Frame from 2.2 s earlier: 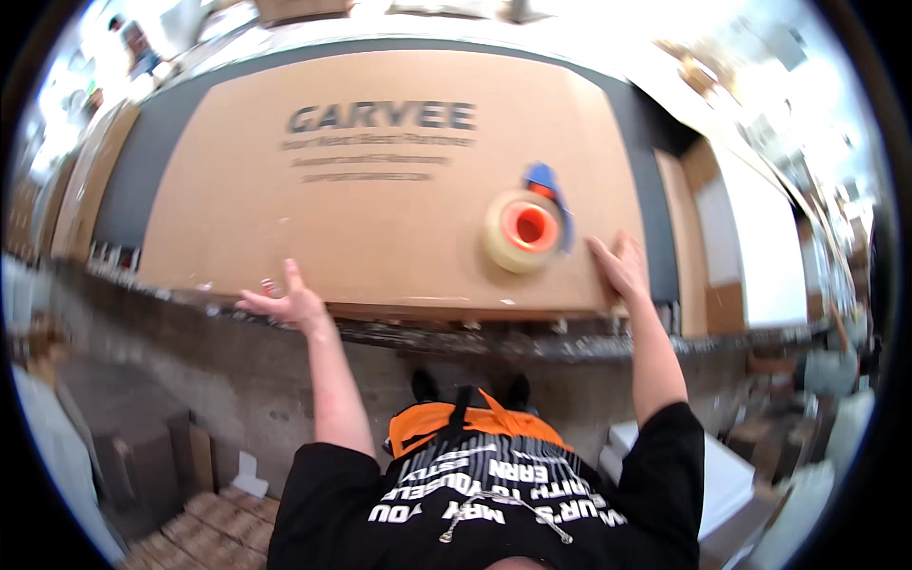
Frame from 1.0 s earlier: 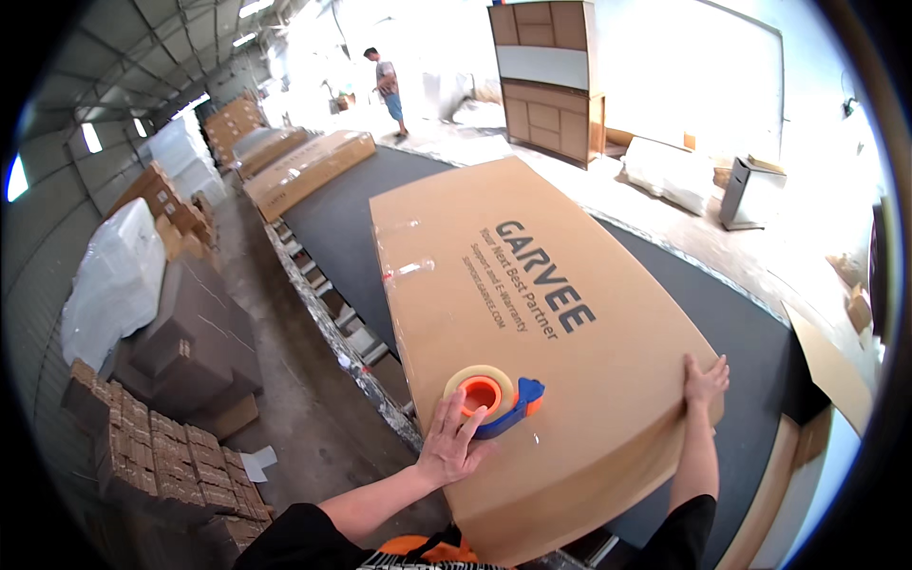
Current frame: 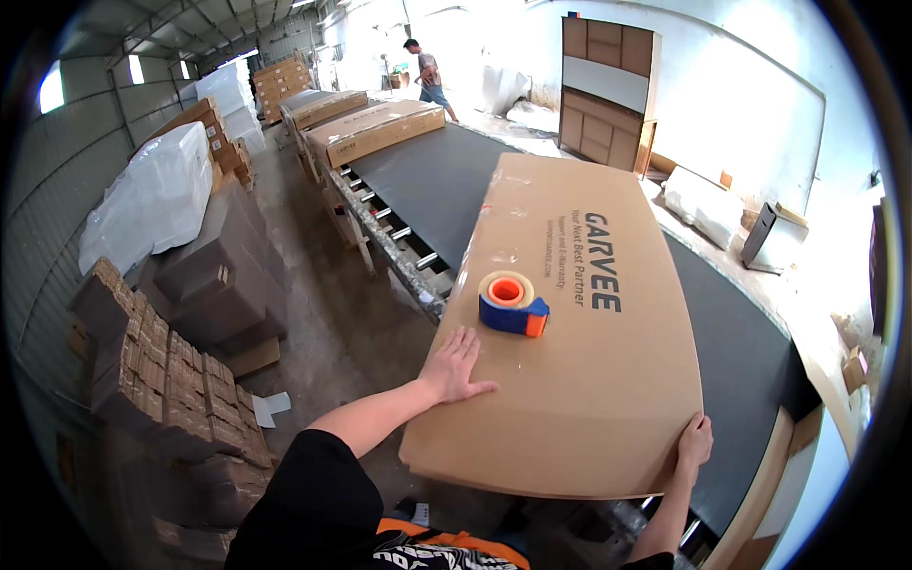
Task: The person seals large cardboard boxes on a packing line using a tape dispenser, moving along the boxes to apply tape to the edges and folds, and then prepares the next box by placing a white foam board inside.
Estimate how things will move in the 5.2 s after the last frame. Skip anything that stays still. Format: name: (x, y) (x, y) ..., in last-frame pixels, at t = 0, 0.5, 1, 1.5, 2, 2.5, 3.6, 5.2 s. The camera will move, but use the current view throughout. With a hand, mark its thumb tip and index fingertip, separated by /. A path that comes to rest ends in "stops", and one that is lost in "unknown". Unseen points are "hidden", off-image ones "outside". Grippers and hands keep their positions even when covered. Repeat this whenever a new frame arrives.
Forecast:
large GARVEE cardboard box: (570, 292) (560, 294) (562, 289) (562, 294) (537, 268) (553, 286) (532, 275) (504, 263)
blue and orange tape dispenser with tape roll: (510, 302) (510, 302) (510, 302) (510, 302) (510, 302) (537, 332) (566, 420) (365, 479)
left hand: (491, 390)/(470, 336) (464, 418)/(516, 379) (457, 383)/(489, 371) (463, 410)/(505, 373) (505, 437)/(548, 418) (503, 445)/(531, 445) (505, 437)/(553, 397) (374, 320)/(406, 288)
right hand: (701, 411)/(700, 419) (546, 475)/(600, 476) (541, 510)/(527, 498) (541, 466)/(541, 454) (457, 294)/(470, 270) (522, 346)/(523, 322) (562, 424)/(586, 403) (366, 480)/(388, 487)

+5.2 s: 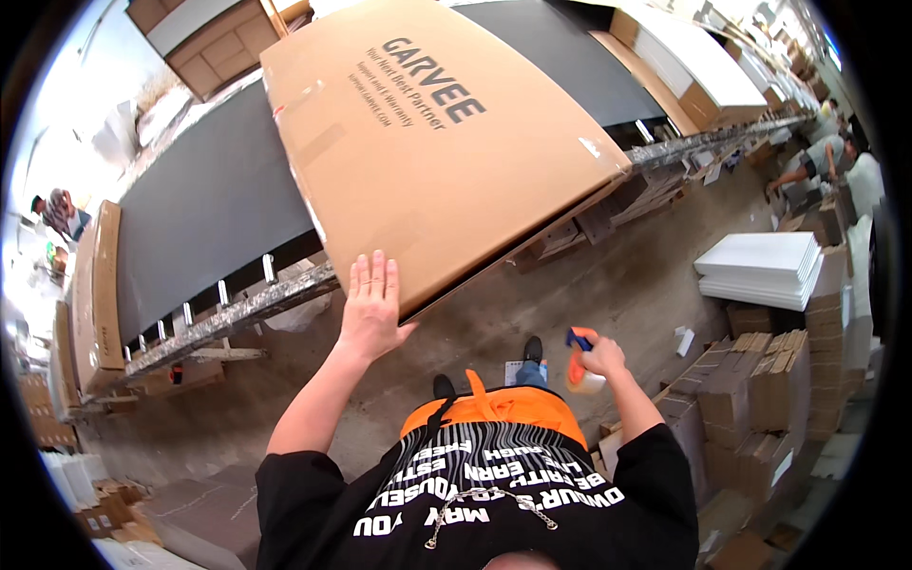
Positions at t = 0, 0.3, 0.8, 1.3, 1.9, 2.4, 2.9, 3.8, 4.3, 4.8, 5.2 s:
large GARVEE cardboard box: (420, 128) (407, 119) (402, 120) (401, 124) (398, 125) (408, 124) (434, 106) (376, 143) (362, 162) stops
blue and orange tape dispenser with tape roll: (583, 361) (440, 236) (442, 323) (442, 334) (539, 340) (622, 177) (575, 293) (373, 360) (283, 387) (321, 388) (322, 374)
left hand: (410, 325)/(385, 264) (417, 311)/(379, 245) (410, 315)/(364, 253) (397, 319)/(372, 254) (386, 328)/(353, 264) (563, 209)/(545, 160) (569, 184)/(557, 146) (450, 286)/(450, 274) (338, 347)/(345, 337) (312, 325)/(361, 319) (306, 349)/(355, 315)
right hand: (584, 359)/(585, 341) (445, 256)/(432, 210) (435, 336)/(444, 322) (442, 357)/(449, 337) (551, 349)/(547, 312) (639, 182)/(617, 159) (589, 292)/(568, 260) (382, 374)/(401, 334) (281, 394)/(305, 364) (324, 394)/(340, 366) (324, 385)/(346, 355)

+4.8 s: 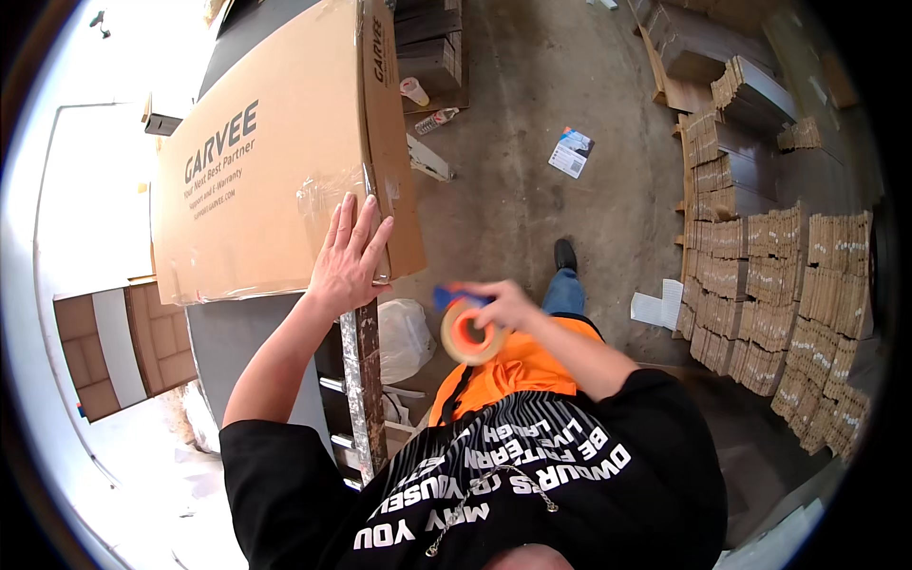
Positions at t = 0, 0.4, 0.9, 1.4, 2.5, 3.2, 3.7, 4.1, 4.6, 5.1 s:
large GARVEE cardboard box: (264, 168) (264, 169) (271, 168) (267, 178) (254, 171) (249, 168) (249, 155) (245, 163) (251, 172) (244, 181)
blue and orange tape dispenser with tape roll: (469, 325) (446, 305) (385, 345) (451, 294) (572, 155) outside outside (417, 42) (479, 129) (407, 71)
left hand: (388, 290)/(392, 218) (404, 305)/(382, 219) (392, 295)/(386, 237) (396, 304)/(389, 249) (443, 198)/(440, 167) (386, 76)/(325, 59) (399, 66)/(321, 65) (399, 69)/(318, 76) (385, 91)/(319, 77) (385, 94)/(319, 85)
right hand: (475, 324)/(454, 290) (457, 309)/(437, 268) (398, 356)/(370, 334) (465, 302)/(441, 266) (589, 177)/(582, 135) (537, 18)/(523, 0) (399, 12)/(370, 18) (424, 34)/(394, 61) (484, 87)/(471, 111) (415, 64)/(389, 91)

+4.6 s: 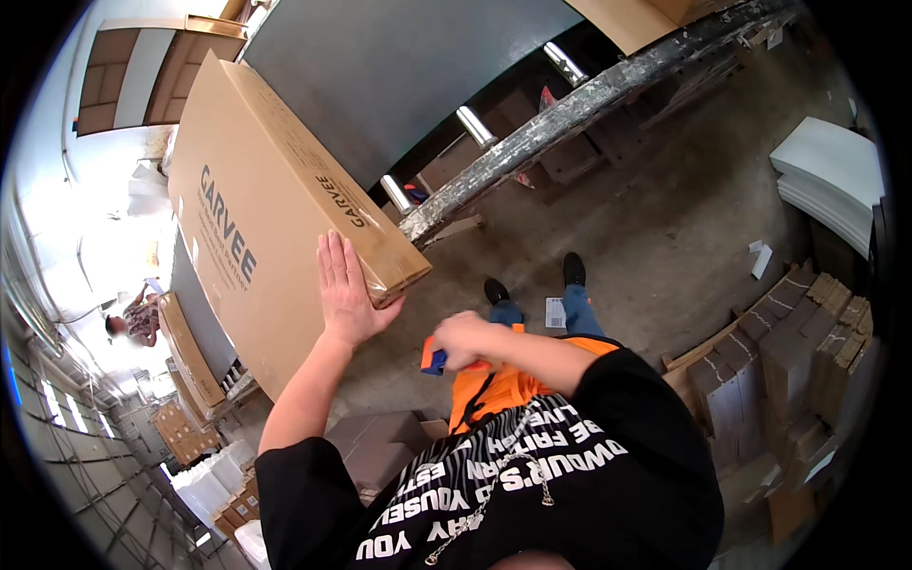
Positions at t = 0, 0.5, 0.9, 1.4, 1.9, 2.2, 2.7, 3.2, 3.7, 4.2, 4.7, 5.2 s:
large GARVEE cardboard box: (259, 225) (251, 228) (243, 232) (224, 272) (220, 297) (221, 279) (227, 261) (210, 292) (219, 273) (210, 273) (211, 265) (194, 269)
blue and orange tape dispenser with tape roll: (439, 356) (453, 271) (399, 367) (270, 409) (201, 342) (192, 300) (172, 320) stops
left hand: (396, 294)/(347, 237) (395, 294)/(344, 241) (408, 293)/(351, 239) (412, 269)/(361, 228) (305, 371)/(288, 373) (289, 368)/(282, 367) (295, 375)/(285, 372) (281, 382)/(276, 374) (212, 354)/(204, 353) (261, 377)/(255, 382) (261, 372)/(262, 384) (217, 334)/(218, 340)
right hand: (465, 359)/(446, 348) (464, 266)/(426, 250) (411, 369)/(382, 361) (399, 286)/(364, 235) (279, 167)/(274, 150) (254, 155)/(254, 138) (339, 167)/(322, 124) (374, 247)/(388, 226) (287, 365)/(300, 351) (278, 238)/(308, 210) (312, 82)/(324, 72) (316, 198)/(334, 184)

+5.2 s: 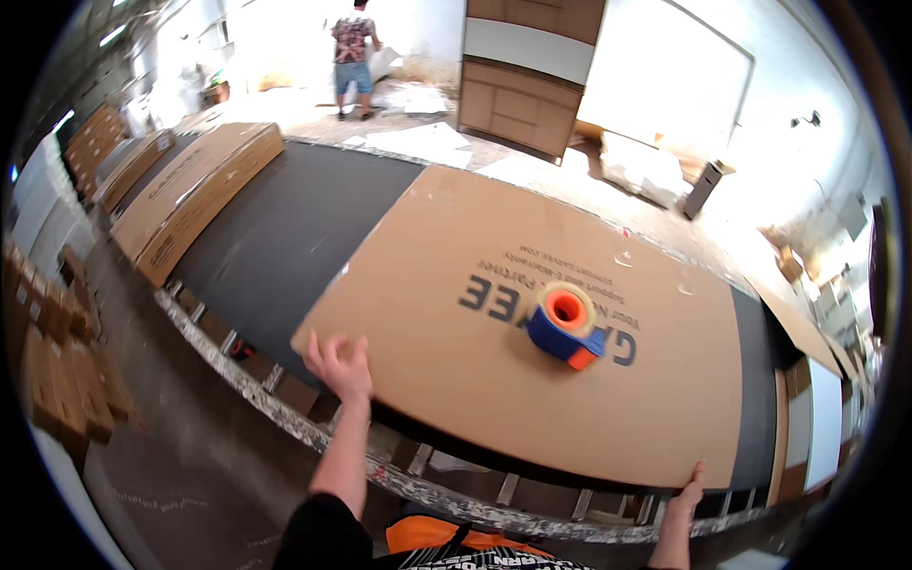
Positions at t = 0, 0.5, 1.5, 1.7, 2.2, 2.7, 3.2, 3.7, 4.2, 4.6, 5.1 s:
large GARVEE cardboard box: (549, 313) (547, 317) (520, 329) (499, 356) (442, 422) (434, 430) (467, 441) (443, 421) (401, 383) (398, 362) (410, 358)
blue and orange tape dispenser with tape roll: (567, 322) (567, 322) (567, 322) (567, 322) (567, 322) (567, 322) (567, 322) (567, 322) (567, 322) (567, 322) (298, 425)
left hand: (355, 342)/(339, 343) (444, 383)/(422, 352) (543, 417)/(529, 385) (484, 441)/(474, 410) outside/(421, 525) (373, 535)/(389, 523) (361, 542)/(352, 518) (430, 555)/(451, 519) (458, 557)/(477, 524) (491, 548)/(501, 523) (501, 551)/(512, 529)
right hand: (700, 458)/(691, 454) (576, 522)/(585, 512) (677, 316)/(682, 327) (667, 370)/(677, 372) (585, 528)/(621, 519) (516, 553)/(565, 542) (549, 550)/(528, 532) (561, 525)/(592, 508) (527, 383)/(559, 377) (454, 402)/(462, 365) (387, 423)/(402, 395)

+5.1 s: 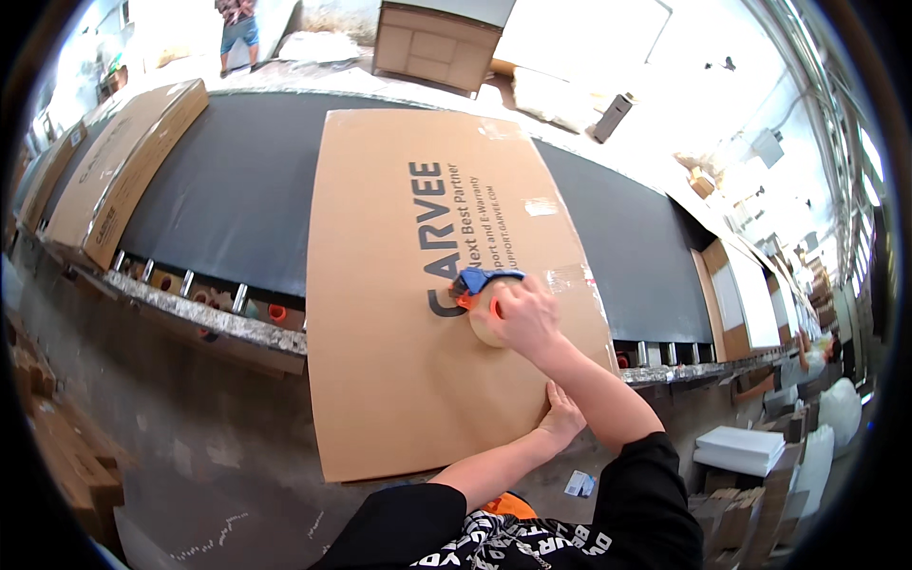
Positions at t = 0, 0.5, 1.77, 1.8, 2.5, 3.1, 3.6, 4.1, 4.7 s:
large GARVEE cardboard box: (449, 271) (455, 280) (492, 306) (494, 304) (442, 296) (416, 292) (401, 292) (394, 284) (442, 265)
blue and orange tape dispenser with tape roll: (493, 304) (535, 338) (525, 440) (511, 444) (518, 534) (374, 399) (373, 482) (457, 492) (546, 363)
left hand: (577, 411)/(578, 389) (548, 420)/(558, 386) (522, 422)/(535, 378) (520, 423)/(533, 378) (430, 443)/(449, 399) (346, 460)/(329, 398) (338, 462)/(323, 403) (259, 393)/(271, 367) (304, 367)/(323, 349)
right hand: (492, 310)/(502, 280) (545, 336)/(548, 313) (504, 456)/(506, 443) (495, 459)/(497, 446) (521, 523)/(529, 513) (390, 417)/(401, 389) (373, 507)/(385, 494) (469, 508)/(487, 460) (542, 384)/(564, 346)

